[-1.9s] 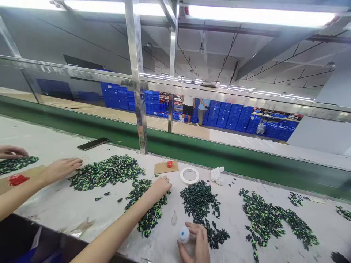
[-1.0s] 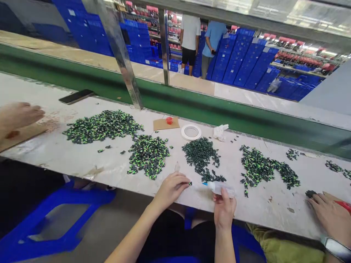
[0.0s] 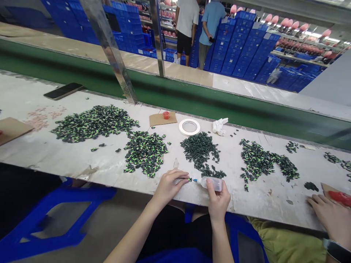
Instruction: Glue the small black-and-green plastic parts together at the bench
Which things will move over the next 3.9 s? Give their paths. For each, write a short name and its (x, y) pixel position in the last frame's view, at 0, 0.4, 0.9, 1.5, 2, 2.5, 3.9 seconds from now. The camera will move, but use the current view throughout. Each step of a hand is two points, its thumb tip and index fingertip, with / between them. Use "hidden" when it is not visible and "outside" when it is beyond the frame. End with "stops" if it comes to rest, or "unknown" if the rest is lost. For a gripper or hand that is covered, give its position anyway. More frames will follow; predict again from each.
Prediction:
small glue bottle with blue nozzle: (211, 183) (211, 184) (216, 183) (190, 180) stops
small black-and-green plastic part: (190, 180) (190, 180) (190, 180) (180, 183) (181, 183) (180, 183) (199, 190)
small dark plastic piece: hidden hidden hidden hidden (214, 168) (216, 172) (201, 191)
left hand: (189, 179)/(189, 177) (189, 179)/(190, 177) (190, 179)/(190, 177) (179, 185)/(181, 181) (180, 183)/(181, 183) (177, 185)/(178, 183) (195, 193)/(202, 191)
right hand: (209, 179)/(210, 185) (209, 179)/(209, 184) (215, 180)/(215, 183) (185, 186)/(197, 176) (208, 162)/(207, 165) (217, 175)/(213, 174) (203, 195)/(202, 193)

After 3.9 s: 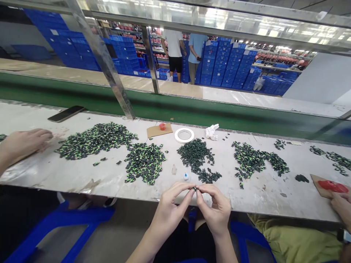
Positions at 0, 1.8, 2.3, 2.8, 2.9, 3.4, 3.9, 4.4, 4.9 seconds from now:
small glue bottle with blue nozzle: (186, 178) (186, 178) (189, 184) (194, 187) (199, 184) (213, 181) (200, 179) stops
right hand: (199, 192)/(198, 190) (194, 194)/(204, 178) (182, 193)/(187, 179) (187, 191)/(190, 183) (191, 190)/(196, 185) (215, 182)/(212, 184) (200, 180)/(201, 185) stops

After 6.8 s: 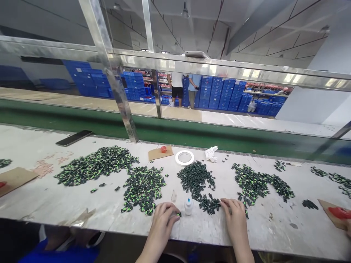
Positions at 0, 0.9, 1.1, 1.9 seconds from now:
small black-and-green plastic part: (179, 214) (193, 214) (193, 215) (195, 218)
small dark plastic piece: (220, 202) (198, 216) (196, 215) (196, 219)
left hand: (176, 214)/(179, 215) (189, 215)/(194, 212) (190, 217)/(194, 215) (193, 221)/(198, 221)
right hand: (222, 200)/(219, 202) (200, 217)/(196, 215) (199, 217)/(194, 216) (198, 222)/(199, 206)

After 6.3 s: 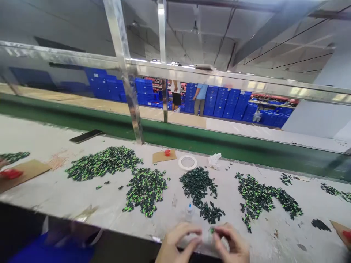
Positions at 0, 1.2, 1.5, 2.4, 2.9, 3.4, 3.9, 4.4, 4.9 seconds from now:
small glue bottle with blue nozzle: (190, 211) (200, 214) (222, 217) (209, 221) (209, 220) (208, 222) (203, 213) (186, 209) (186, 209)
small black-and-green plastic part: hidden (175, 187) (188, 221) (189, 219) (188, 219) (188, 219) (180, 222) (177, 224) (179, 224)
left hand: (195, 229)/(197, 224) (171, 190)/(176, 191) (185, 221)/(189, 223) (188, 220)/(187, 217) (188, 220)/(186, 218) (188, 220)/(187, 218) (179, 221)/(180, 221) (175, 224)/(177, 223) (176, 228)/(177, 226)
right hand: (221, 228)/(220, 228) (194, 221)/(197, 215) (221, 223)/(220, 219) (208, 219)/(210, 230) (208, 218)/(210, 233) (208, 219)/(209, 234) (198, 220)/(207, 215) (214, 214)/(214, 205) (224, 211)/(223, 217)

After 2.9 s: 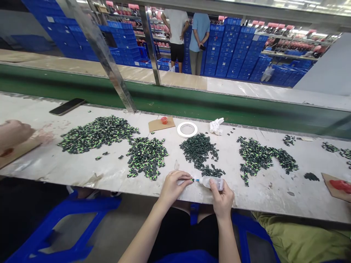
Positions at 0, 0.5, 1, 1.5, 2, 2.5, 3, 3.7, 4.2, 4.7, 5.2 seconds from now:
small glue bottle with blue nozzle: (212, 183) (211, 184) (206, 177) (189, 174) stops
small black-and-green plastic part: (192, 180) (192, 180) (185, 182) (182, 184) (183, 185) (196, 187) (197, 191) (198, 195) (200, 194) (200, 197) hidden
small dark plastic piece: hidden hidden hidden hidden hidden (198, 188) (198, 191) (200, 195) (201, 195) (201, 198) hidden
left hand: (192, 181)/(191, 179) (192, 181)/(191, 179) (184, 182)/(185, 181) (180, 184)/(182, 183) (181, 188)/(182, 186) (192, 190)/(197, 187) (195, 194)/(199, 190) (197, 197)/(200, 195) (198, 198)/(204, 194) (198, 199)/(204, 195) (160, 163)/(167, 164)
right hand: (211, 180)/(213, 190) (211, 180)/(212, 191) (202, 182)/(210, 177) (217, 176)/(217, 168) (227, 173)/(224, 177) (200, 189)/(198, 188) (200, 194)/(198, 195) (201, 197)/(199, 195) (202, 200)/(204, 184) (201, 201)/(201, 187) (223, 176)/(231, 169)

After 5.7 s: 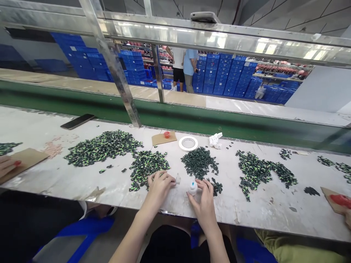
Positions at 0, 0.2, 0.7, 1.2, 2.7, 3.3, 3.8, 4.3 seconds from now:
small glue bottle with blue nozzle: (194, 188) (209, 188) (212, 197) (204, 197) (205, 192) (193, 191) stops
small black-and-green plastic part: hidden hidden (187, 194) (187, 195) (186, 195) (185, 196) (183, 195) (195, 204)
small dark plastic piece: hidden hidden hidden hidden hidden hidden (218, 190) (207, 203)
left hand: (174, 181)/(176, 184) (184, 192)/(188, 193) (184, 195)/(187, 191) (185, 194)/(187, 191) (183, 195)/(185, 192) (183, 197)/(185, 197) (180, 196)/(181, 196) (191, 207)/(196, 203)
right hand: (190, 192)/(194, 186) (204, 195)/(208, 191) (211, 196)/(211, 196) (203, 195)/(204, 198) (201, 196)/(210, 194) (191, 196)/(196, 186) (219, 188)/(217, 192) (210, 205)/(207, 203)

